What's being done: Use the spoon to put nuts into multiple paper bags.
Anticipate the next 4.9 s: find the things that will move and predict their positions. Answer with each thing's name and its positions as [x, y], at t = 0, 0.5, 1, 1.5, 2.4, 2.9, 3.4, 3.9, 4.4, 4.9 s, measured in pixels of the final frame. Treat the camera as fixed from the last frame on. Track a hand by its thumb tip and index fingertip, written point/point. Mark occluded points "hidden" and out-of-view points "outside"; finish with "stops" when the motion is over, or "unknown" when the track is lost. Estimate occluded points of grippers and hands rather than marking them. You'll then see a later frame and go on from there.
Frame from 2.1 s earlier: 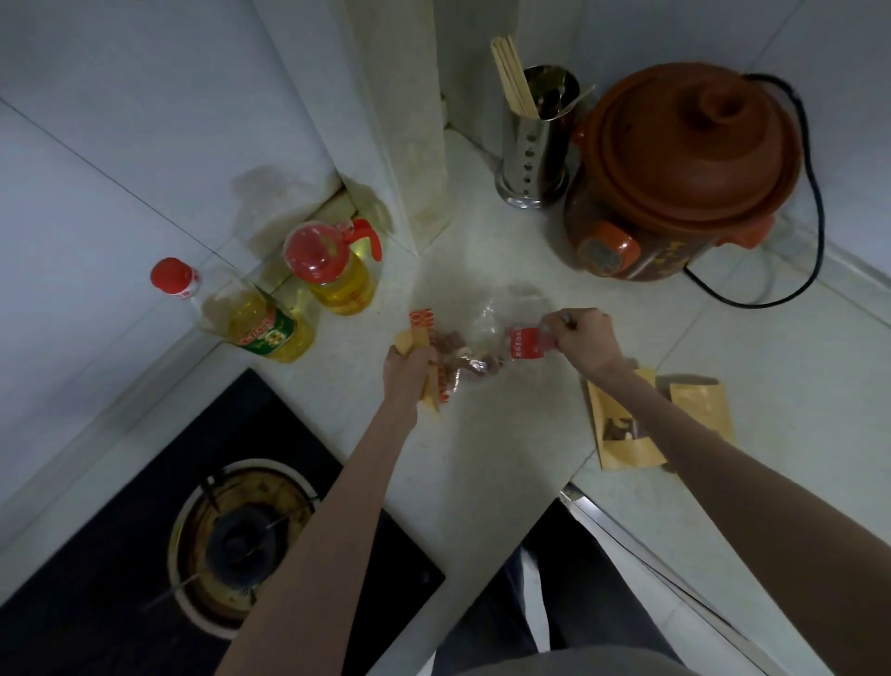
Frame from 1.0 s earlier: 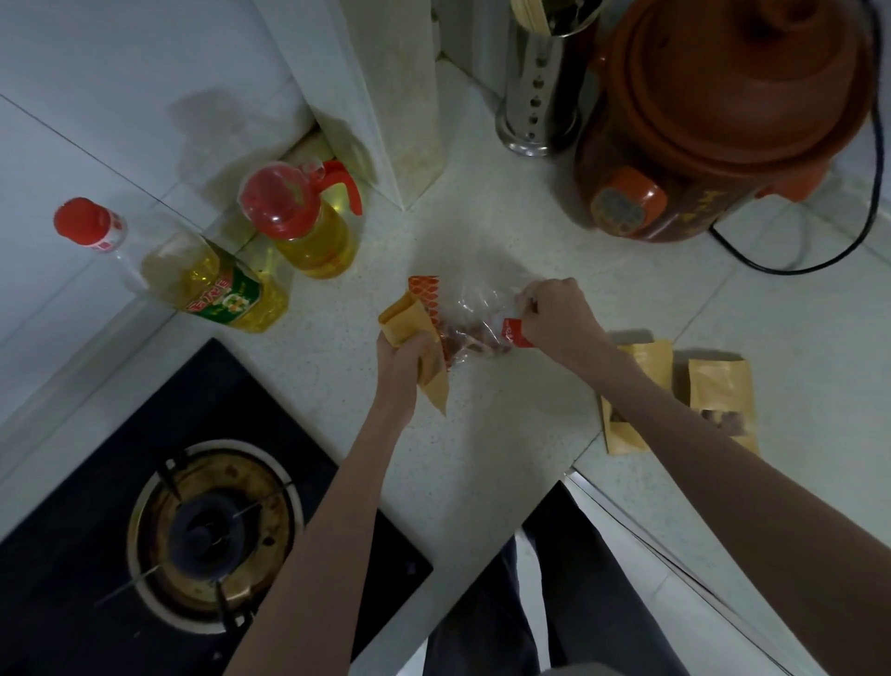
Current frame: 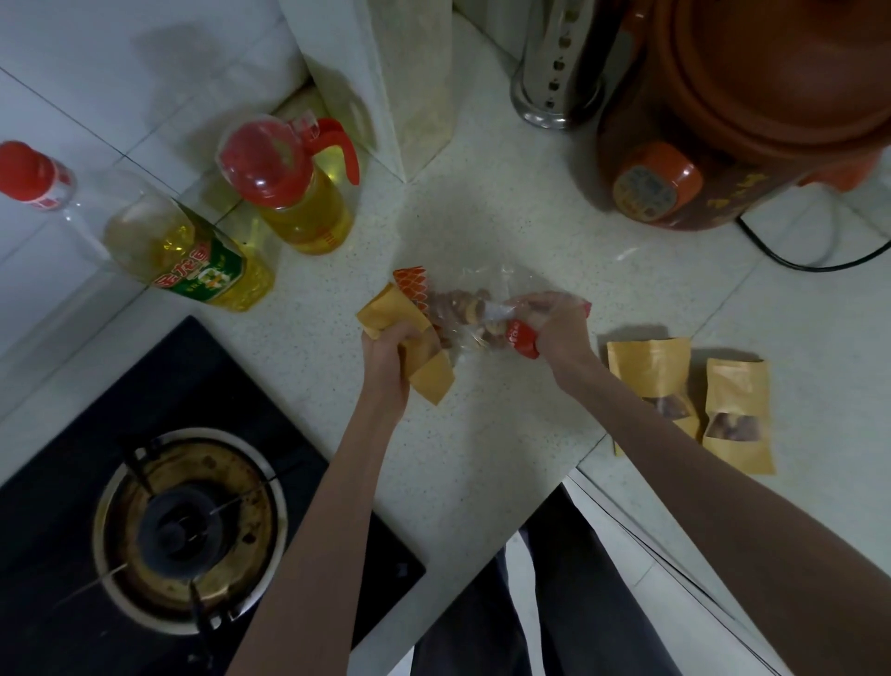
white ceramic spoon with red pattern: [494, 311] [550, 296] [652, 299] [739, 294] [724, 308] [643, 279] [555, 294] [565, 296] [543, 297] [521, 304]
kraft paper bag: [409, 339] [408, 334] [416, 322] [562, 310] [529, 362] [404, 380] [438, 350] [442, 336] [456, 339] [458, 331]
clear plastic nut bag with orange and red print: [480, 309] [499, 304] [535, 288] [535, 288] [535, 288] [535, 288] [543, 298] [557, 289] [555, 291] [544, 299]
left hand: [422, 330]/[420, 305] [421, 330]/[416, 305] [428, 315]/[412, 296] [583, 323]/[569, 272] [571, 369]/[527, 320] [431, 359]/[394, 344] [458, 326]/[436, 320] [475, 342]/[450, 308] [492, 345]/[466, 312] [483, 338]/[472, 313]
right hand: [511, 310]/[508, 306] [580, 299]/[569, 294] [696, 304]/[676, 303] [818, 273]/[781, 288] [817, 244]/[774, 262] [696, 256]/[669, 271] [593, 271]/[585, 285] [610, 285]/[594, 293] [590, 277]/[584, 291] [559, 298]/[568, 319]

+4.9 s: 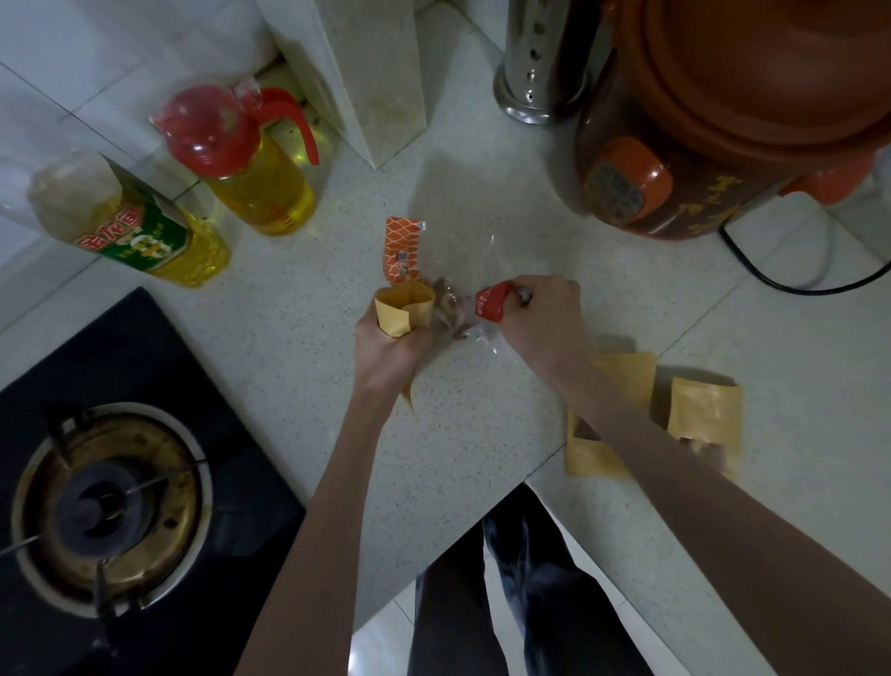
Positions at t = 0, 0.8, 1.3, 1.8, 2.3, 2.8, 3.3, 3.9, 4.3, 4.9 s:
white ceramic spoon with red pattern: [471, 301] [452, 285] [494, 278] [584, 292] [677, 276] hidden [589, 253] [573, 265] [531, 216] [560, 279]
kraft paper bag: [405, 325] [402, 328] [384, 326] [386, 326] [437, 300] [469, 267] [365, 335] [375, 285] [381, 239] [391, 270]
clear plastic nut bag with orange and red print: [452, 286] [432, 276] [459, 270] [504, 264] [504, 264] [504, 264] [504, 264] [477, 267] [496, 204] [488, 263]
left hand: [431, 334]/[422, 307] [421, 337]/[418, 319] [412, 330]/[405, 313] [411, 328]/[402, 307] [482, 314]/[442, 254] [543, 320]/[458, 181] [414, 345]/[380, 292] [405, 284]/[391, 262] [419, 253]/[410, 237] [426, 290]/[416, 246]
right hand: [514, 298]/[516, 320] [474, 288]/[466, 282] [519, 282]/[514, 271] [630, 307]/[610, 294] [767, 263]/[726, 264] unknown

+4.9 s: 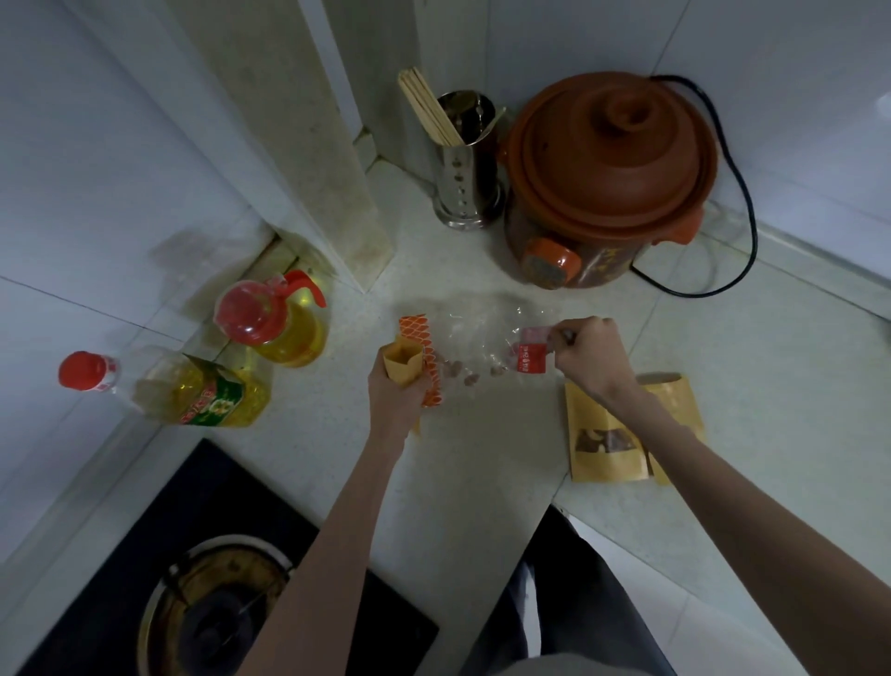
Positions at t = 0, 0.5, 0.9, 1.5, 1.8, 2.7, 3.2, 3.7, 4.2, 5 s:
white ceramic spoon with red pattern: [526, 342] [499, 361] [490, 364] [464, 363] [466, 357] [586, 338] [534, 362] [509, 392] [569, 332] [508, 340]
kraft paper bag: [404, 371] [404, 377] [400, 377] [408, 369] [399, 370] [395, 387] [440, 404] [457, 399] [404, 441] [402, 402]
clear plastic nut bag with orange and red print: [473, 348] [467, 357] [458, 357] [454, 354] [451, 354] [461, 350] [461, 350] [461, 350] [461, 350] [483, 357]
left hand: [433, 377]/[417, 349] [432, 381]/[413, 354] [429, 387]/[414, 355] [432, 379]/[422, 353] [424, 383]/[415, 356] [433, 390]/[390, 365] [459, 417]/[425, 373] [488, 400]/[435, 357] [429, 422]/[396, 411] [417, 388]/[394, 369]
right hand: [560, 336]/[556, 349] [546, 350]/[544, 361] [521, 347]/[507, 346] [501, 374]/[482, 369] [502, 369]/[486, 362] [631, 343]/[613, 339] [581, 328]/[562, 340] [543, 352]/[531, 368] [606, 313]/[593, 323] [542, 316]/[537, 329]

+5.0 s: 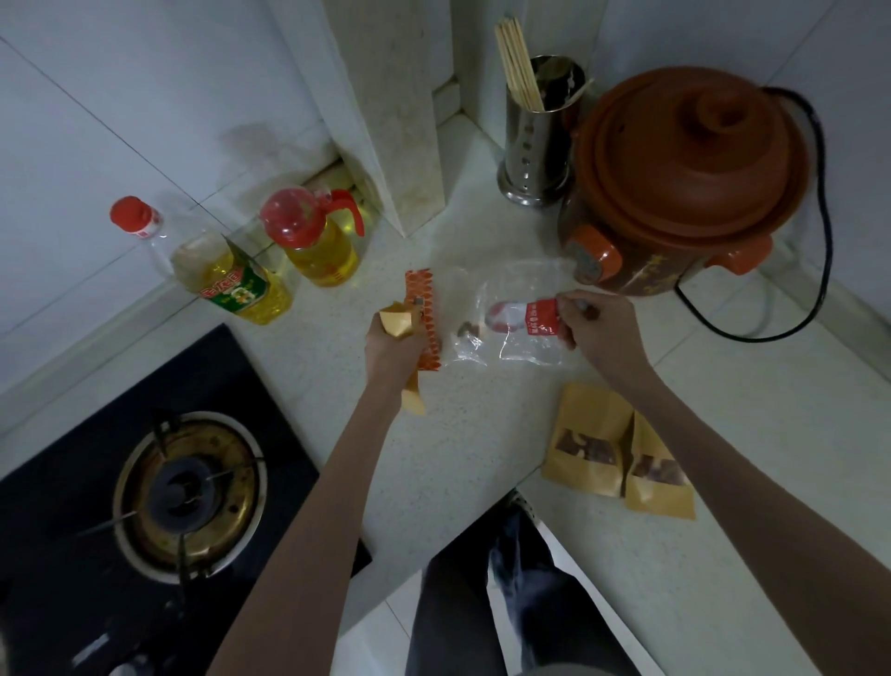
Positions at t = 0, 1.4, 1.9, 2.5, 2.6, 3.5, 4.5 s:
white ceramic spoon with red pattern: [521, 315] [457, 344] [441, 348] [463, 346] [469, 343] [570, 327] [573, 337]
kraft paper bag: [404, 346] [400, 365] [394, 366] [380, 361] [382, 360] [452, 355] [401, 370]
clear plastic nut bag with orange and red print: [487, 318] [444, 339] [430, 336] [449, 339] [455, 336] [475, 338] [475, 338]
left hand: [422, 337]/[406, 313] [418, 373]/[405, 347] [415, 374]/[402, 345] [399, 380]/[395, 354] [401, 380]/[396, 353] [474, 373]/[451, 321] [423, 376]/[403, 340]
right hand: [562, 301]/[553, 314] [474, 339]/[480, 350] [457, 335]/[458, 339] [490, 347]/[478, 335] [503, 347]/[486, 332] [627, 313]/[606, 320] [614, 322]/[600, 330]

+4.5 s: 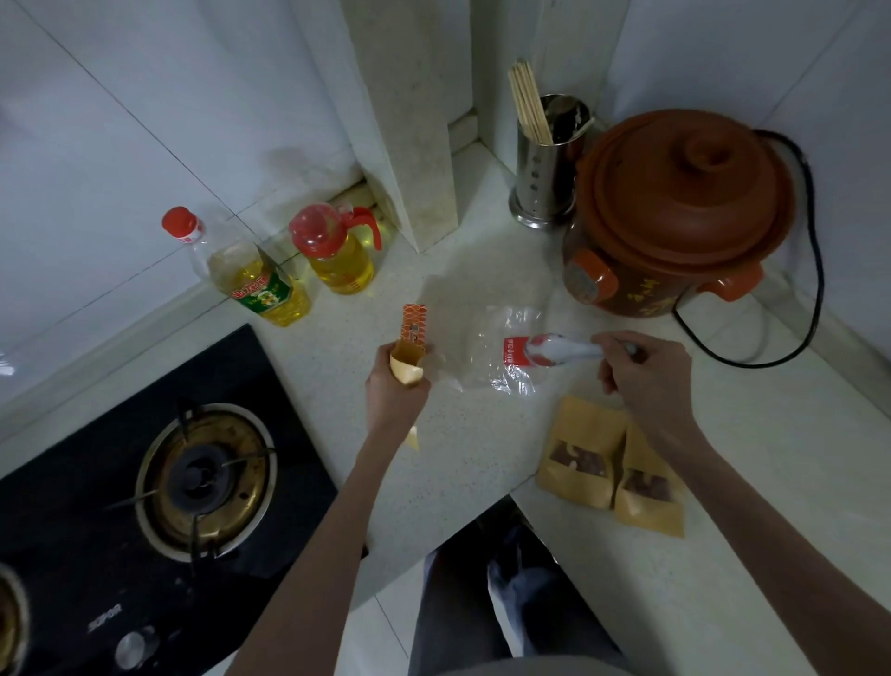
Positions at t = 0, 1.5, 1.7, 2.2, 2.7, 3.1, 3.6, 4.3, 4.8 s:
white ceramic spoon with red pattern: [564, 350] [474, 351] [462, 353] [470, 355] [529, 353] [602, 362] [556, 357] [497, 346] [496, 324]
kraft paper bag: [406, 374] [414, 368] [410, 370] [412, 370] [413, 370] [420, 363] [475, 377] [451, 378] [430, 353]
left hand: [427, 381]/[410, 347] [430, 374]/[429, 362] [426, 378]/[422, 364] [424, 378]/[422, 364] [426, 374]/[423, 359] [445, 377]/[423, 342] [482, 403]/[476, 357] [467, 404]/[450, 359] [449, 360]/[446, 344]
right hand: [602, 338]/[589, 344] [486, 352]/[487, 346] [487, 354]/[478, 354] [500, 363]/[486, 348] [557, 352]/[552, 348] [648, 373]/[632, 366] [608, 343]/[590, 346] [543, 342]/[530, 336] [526, 351]/[517, 341]

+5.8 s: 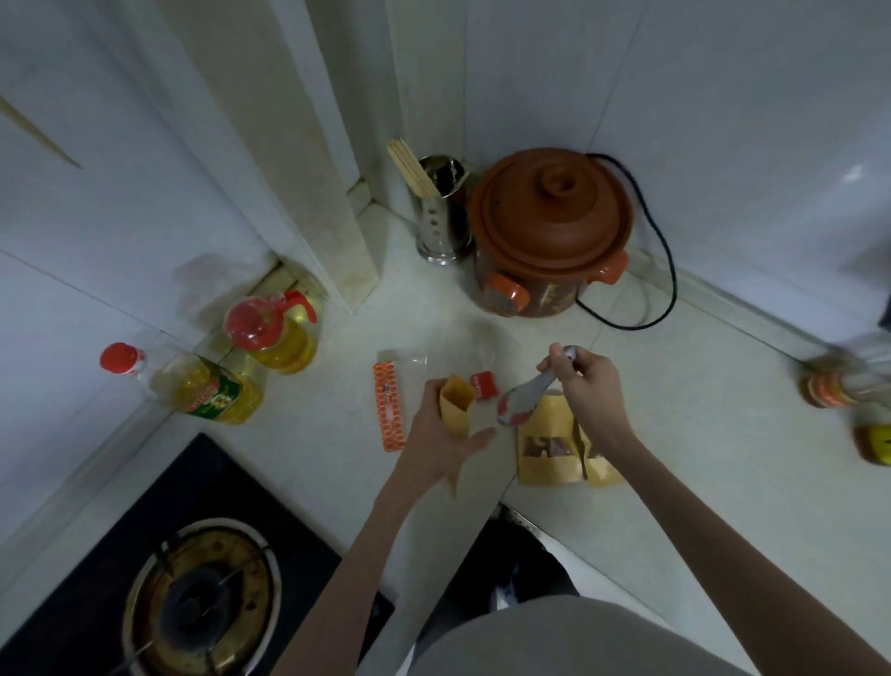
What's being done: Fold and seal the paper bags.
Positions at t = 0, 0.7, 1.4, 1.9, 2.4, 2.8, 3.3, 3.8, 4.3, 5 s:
white ceramic spoon with red pattern: [526, 397] [859, 370] outside outside outside hidden hidden hidden hidden hidden
kraft paper bag: [455, 415] [594, 366] [771, 349] [858, 355] outside [887, 296] [762, 242] [594, 290] [423, 346] [408, 354]
left hand: [494, 431]/[463, 391] [617, 394]/[614, 353] [787, 374]/[804, 342] [878, 384]/outside outside outside [795, 282]/[752, 201] [639, 261]/[608, 199] [381, 292]/[397, 302] [389, 316]/[390, 322]
right hand: [555, 344]/[540, 368] outside outside outside outside outside [764, 249]/[768, 190] [610, 256]/[597, 223] [432, 279]/[423, 282] [436, 314]/[419, 321]

